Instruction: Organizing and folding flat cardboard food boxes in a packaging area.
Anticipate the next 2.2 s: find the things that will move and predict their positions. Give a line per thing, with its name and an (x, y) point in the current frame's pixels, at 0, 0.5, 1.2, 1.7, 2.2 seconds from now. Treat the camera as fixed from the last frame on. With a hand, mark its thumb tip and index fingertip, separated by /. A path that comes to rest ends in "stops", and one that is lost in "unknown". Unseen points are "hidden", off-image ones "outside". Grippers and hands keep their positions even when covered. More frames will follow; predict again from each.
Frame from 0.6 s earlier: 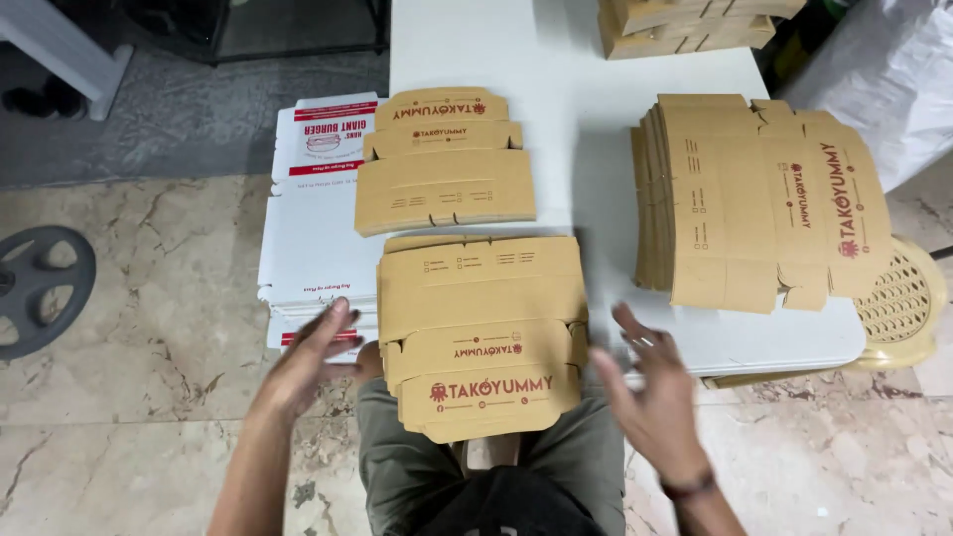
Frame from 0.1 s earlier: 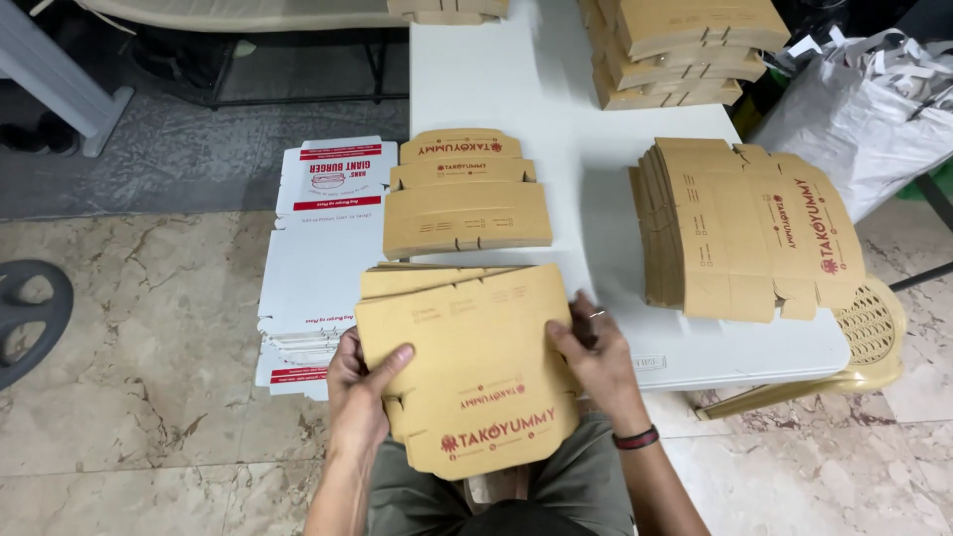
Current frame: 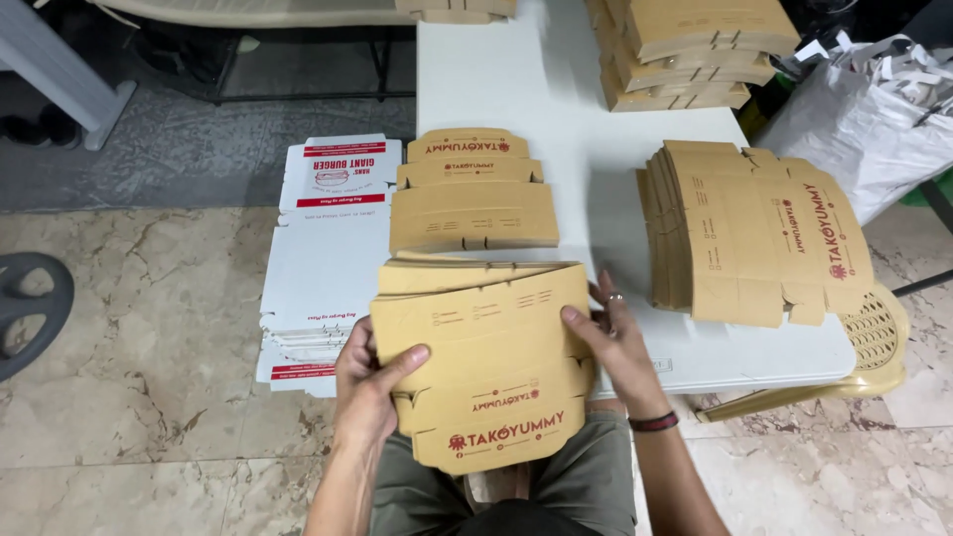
stack of flat brown Takoyummy boxes: (481, 363) (523, 304) (520, 331) (487, 209) (471, 166)
left hand: (423, 354)/(397, 320) (438, 324)/(398, 257) (422, 348)/(408, 297) (399, 213)/(383, 184) (403, 148)/(396, 150)
right hand: (570, 311)/(606, 273) (618, 326)/(657, 263) (628, 348)/(648, 309) (582, 185)/(588, 178) (550, 136)/(555, 143)

